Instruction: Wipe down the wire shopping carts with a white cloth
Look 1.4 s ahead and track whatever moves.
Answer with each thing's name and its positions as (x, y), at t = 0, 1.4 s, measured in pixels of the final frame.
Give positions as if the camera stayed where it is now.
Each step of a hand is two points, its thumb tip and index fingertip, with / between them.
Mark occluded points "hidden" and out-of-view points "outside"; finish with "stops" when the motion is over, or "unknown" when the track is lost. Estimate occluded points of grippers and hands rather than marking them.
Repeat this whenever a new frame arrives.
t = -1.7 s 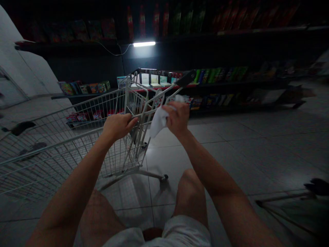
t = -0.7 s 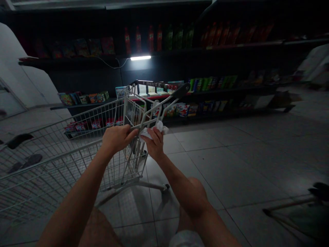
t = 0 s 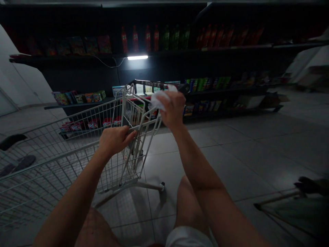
wire shopping cart: (93, 150) (86, 152)
white cloth: (161, 98) (162, 86)
left hand: (135, 132)/(125, 137) (108, 146)/(96, 155)
right hand: (156, 106)/(154, 98) (159, 80)/(159, 85)

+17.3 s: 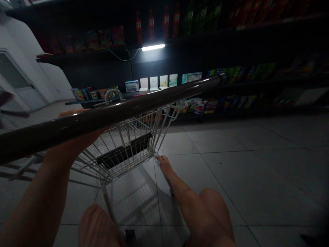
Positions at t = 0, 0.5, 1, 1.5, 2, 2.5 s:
wire shopping cart: hidden hidden (101, 148) (85, 155) (79, 156) (67, 156)
white cloth: (158, 159) (171, 124) (185, 124) (167, 120) (121, 106) (113, 108)
right hand: (159, 149)/(161, 146) (174, 120)/(174, 120) (186, 125)/(188, 120) (167, 127)/(167, 117) (119, 94)/(126, 106) (121, 115)/(111, 102)

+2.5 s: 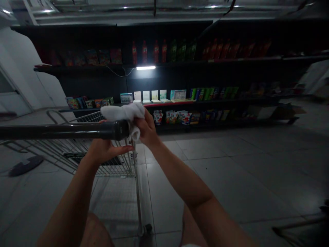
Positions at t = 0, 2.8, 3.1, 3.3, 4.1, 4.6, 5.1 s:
wire shopping cart: (90, 148) hidden (119, 138) (118, 139) (121, 139) stops
white cloth: (126, 114) (123, 160) (106, 133) (116, 143) (126, 136) (132, 159) (139, 157)
right hand: (131, 118)/(124, 110) (124, 166)/(118, 158) (110, 144)/(103, 133) (117, 153)/(110, 146) (127, 145)/(122, 138) (133, 168)/(129, 163) (135, 153)/(135, 149)

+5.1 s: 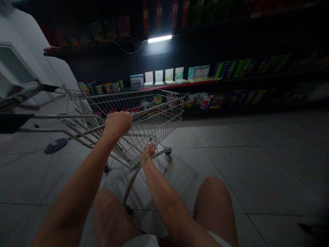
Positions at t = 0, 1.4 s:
white cloth: (151, 144) (156, 117)
left hand: (133, 116)/(127, 119) (122, 121)/(113, 124)
right hand: (147, 140)/(147, 136) (152, 125)/(153, 114)

